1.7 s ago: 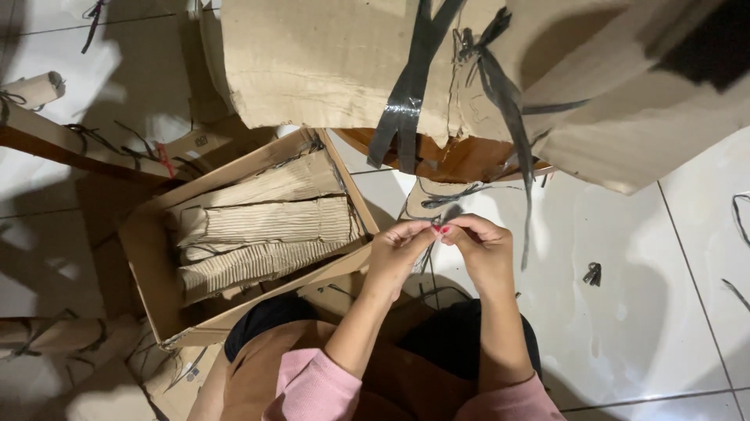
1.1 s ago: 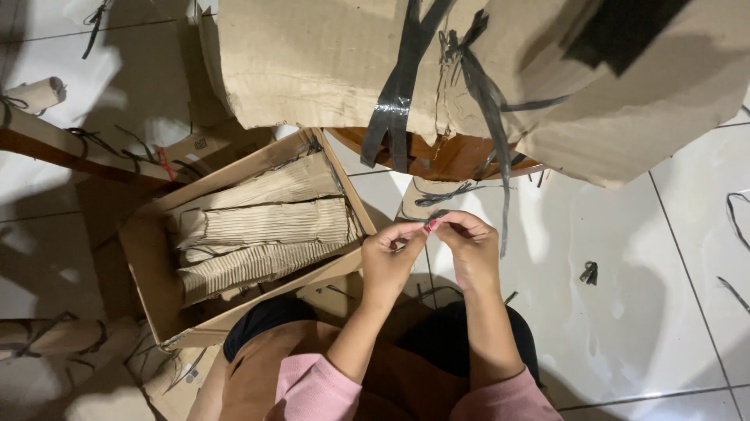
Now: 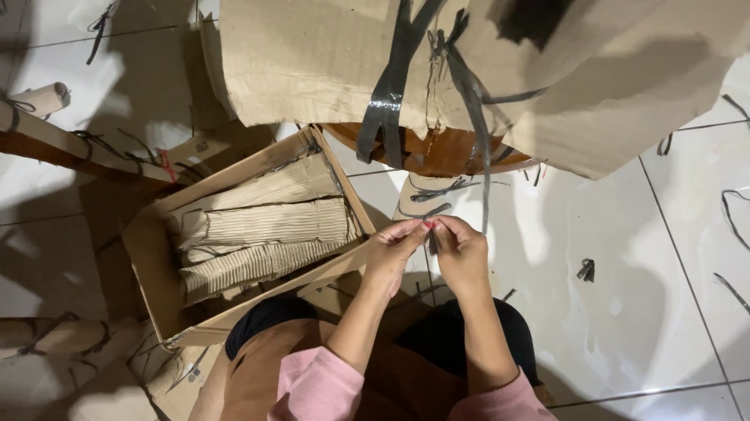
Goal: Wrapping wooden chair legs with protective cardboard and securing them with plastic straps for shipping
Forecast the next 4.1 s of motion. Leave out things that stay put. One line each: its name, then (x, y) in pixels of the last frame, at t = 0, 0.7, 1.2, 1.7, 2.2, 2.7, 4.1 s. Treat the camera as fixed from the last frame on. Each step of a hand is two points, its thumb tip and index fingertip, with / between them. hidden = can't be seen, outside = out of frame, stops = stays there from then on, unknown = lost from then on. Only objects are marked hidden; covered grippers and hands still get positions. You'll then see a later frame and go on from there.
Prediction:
black plastic strap: (429, 225) (426, 222) (427, 221) (396, 279) (380, 279) (384, 251) (371, 243)
left hand: (431, 226)/(423, 221) (421, 230)/(420, 224) (415, 224)/(416, 222) (378, 290)/(379, 278) (361, 312)/(364, 299) (347, 279)/(345, 266) (360, 247)/(361, 241)
right hand: (437, 225)/(427, 224) (439, 227)/(436, 221) (456, 216)/(451, 210) (415, 277)/(416, 273) (381, 314)/(387, 302) (410, 253)/(423, 243) (380, 233)/(401, 221)

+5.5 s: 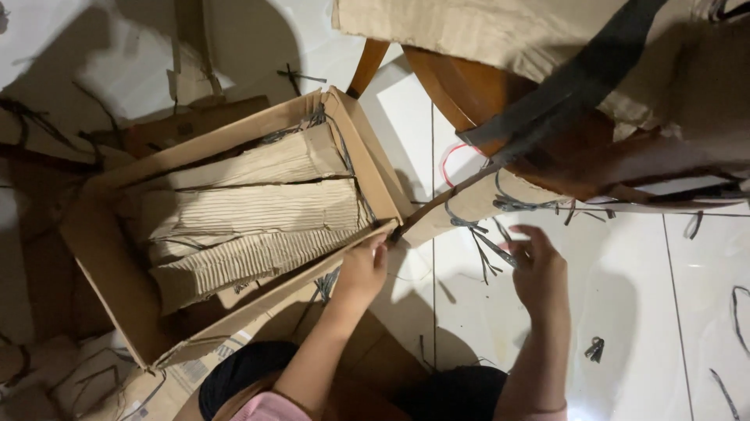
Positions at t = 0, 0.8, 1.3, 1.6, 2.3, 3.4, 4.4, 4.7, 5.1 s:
black plastic strap: (393, 246) (405, 219) (415, 233) (430, 235) (454, 248) (430, 240) (450, 241) (444, 238) (451, 234)
left hand: (382, 250)/(384, 238) (401, 212)/(400, 215) (415, 251)/(416, 247) (422, 244)/(427, 238) (459, 245)/(453, 252) (438, 267)/(436, 264) (445, 241)/(444, 235) (457, 239)/(453, 229) (450, 237)/(451, 227)
right hand: (514, 251)/(508, 230) (460, 217)/(454, 221) (450, 253)/(443, 250) (452, 267)/(441, 265) (475, 257)/(468, 257) (436, 223)/(454, 226) (453, 251)/(447, 265) (442, 270)/(439, 282) (452, 253)/(454, 238)

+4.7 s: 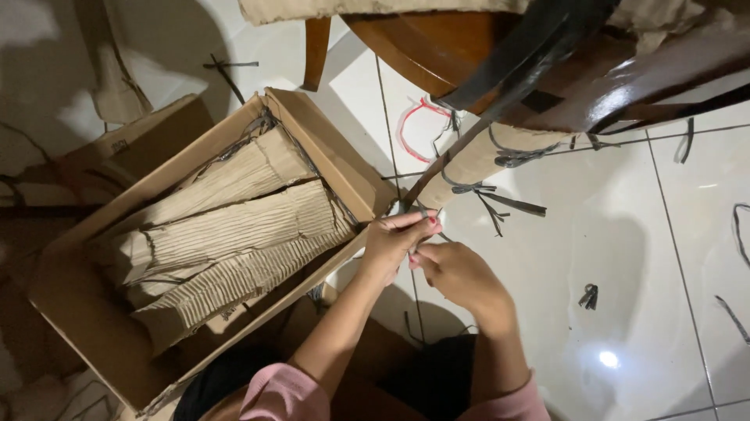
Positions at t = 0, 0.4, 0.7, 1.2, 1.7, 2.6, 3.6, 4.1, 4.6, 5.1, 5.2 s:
black plastic strap: (422, 222) (430, 216) (435, 225) (430, 240) (418, 235) hidden hidden (410, 192) (430, 218) (442, 224) (442, 224)
left hand: (435, 222)/(431, 212) (429, 219)/(429, 209) (431, 222)/(429, 213) (431, 224)/(432, 216) (413, 248)/(419, 258) (392, 204)/(393, 177) (392, 202)/(393, 166) (392, 193)/(399, 197) (430, 232)/(425, 228) (439, 224)/(434, 217) (439, 224)/(436, 216)
right hand: (423, 255)/(422, 267) (432, 237)/(433, 220) (454, 241)/(445, 248) (459, 260)/(451, 257) (436, 253)/(437, 253) (534, 179)/(527, 175) (488, 174)/(483, 168) (453, 183)/(445, 193) (468, 237)/(453, 240) (448, 244)/(449, 248) (465, 241)/(458, 234)

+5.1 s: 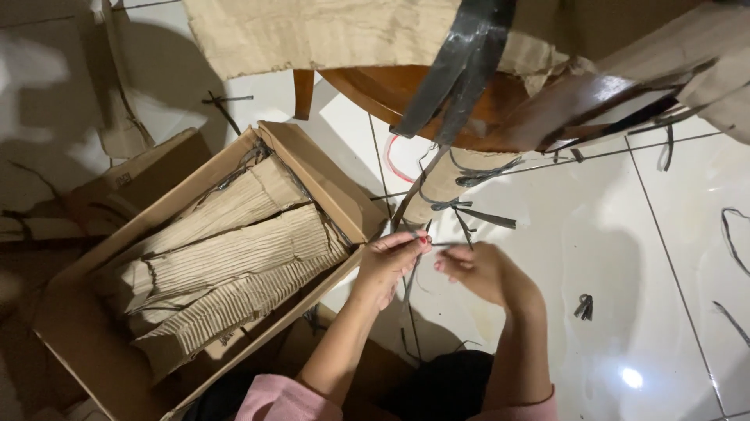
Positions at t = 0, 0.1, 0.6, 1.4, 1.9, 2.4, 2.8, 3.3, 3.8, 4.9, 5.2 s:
black plastic strap: (429, 241) (429, 241) (426, 244) (415, 242) (419, 248) (415, 241) (414, 226) (422, 224) stops
left hand: (425, 241)/(421, 235) (425, 241)/(423, 233) (423, 248)/(420, 241) (418, 251)/(417, 245) (417, 249)/(417, 244) (392, 234)/(395, 219) (375, 222)/(376, 213) (418, 235)/(412, 233) (417, 231)/(414, 227) (420, 231)/(418, 225) (423, 231)/(422, 225)
right hand: (434, 260)/(436, 264) (451, 257)/(445, 250) (444, 266)/(430, 269) (414, 238)/(432, 226) (436, 243)/(431, 239) (442, 257)/(432, 260) (456, 230)/(445, 231) (455, 214)/(451, 224) (459, 252)/(450, 255) (434, 238)/(429, 232) (430, 235)/(430, 229)

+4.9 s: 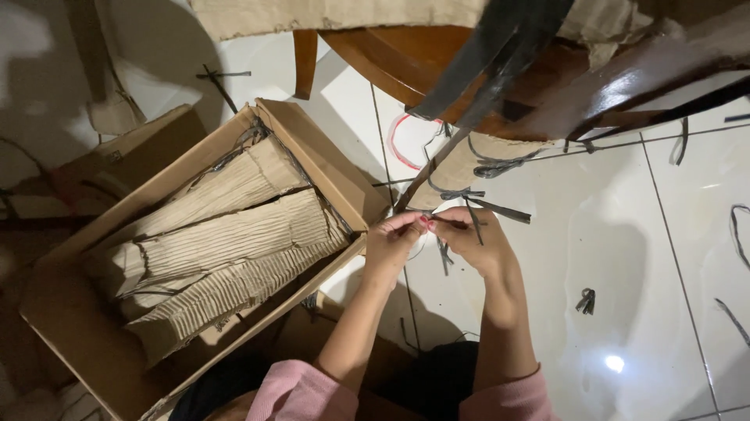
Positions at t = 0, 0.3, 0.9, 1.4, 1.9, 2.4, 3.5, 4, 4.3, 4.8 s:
wooden chair wrapped in cardboard: (480, 29) (480, 29) (480, 29) (480, 29) (480, 29) (480, 29) (480, 29) (464, 14) outside (566, 42)
left hand: (425, 221)/(423, 214) (428, 221)/(427, 215) (428, 222)/(427, 218) (424, 226)/(424, 219) (423, 221)/(427, 214) (423, 224)/(421, 219) (393, 219)/(395, 211) (394, 272)/(403, 249) (372, 327)/(383, 304) (378, 361)/(387, 343)
right hand: (439, 228)/(434, 222) (435, 225)/(436, 218) (432, 221)/(436, 213) (438, 217)/(449, 206) (442, 220)/(441, 211) (442, 222)/(437, 211) (488, 215)/(485, 214) (387, 193)/(405, 187) (419, 196)/(418, 189) (512, 247)/(521, 241)

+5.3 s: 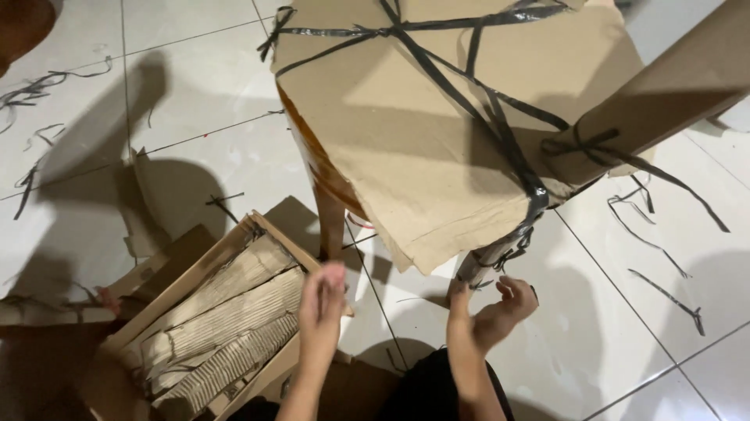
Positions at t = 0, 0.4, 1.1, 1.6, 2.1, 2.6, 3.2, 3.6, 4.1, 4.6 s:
wooden chair wrapped in cardboard: (439, 123) (449, 133) (460, 140) (461, 145) (452, 153) (436, 143) (427, 134) (493, 132) stops
left hand: (341, 282)/(342, 265) (309, 164)/(323, 177) (352, 194)/(357, 201) (356, 213)/(359, 213) (375, 235)/(375, 226) (389, 250)/(375, 244) (392, 253)/(386, 262) (380, 366)/(382, 347) (389, 398)/(389, 387) (352, 393)/(349, 390)
right hand: (462, 282)/(507, 277) (392, 235)/(388, 237) (427, 223)/(455, 218) (448, 234)/(463, 221) (479, 240)/(493, 223) (509, 231)/(517, 206) (511, 225)/(532, 195) (393, 320)/(391, 317) (315, 313)/(303, 311) (315, 365)/(319, 365)

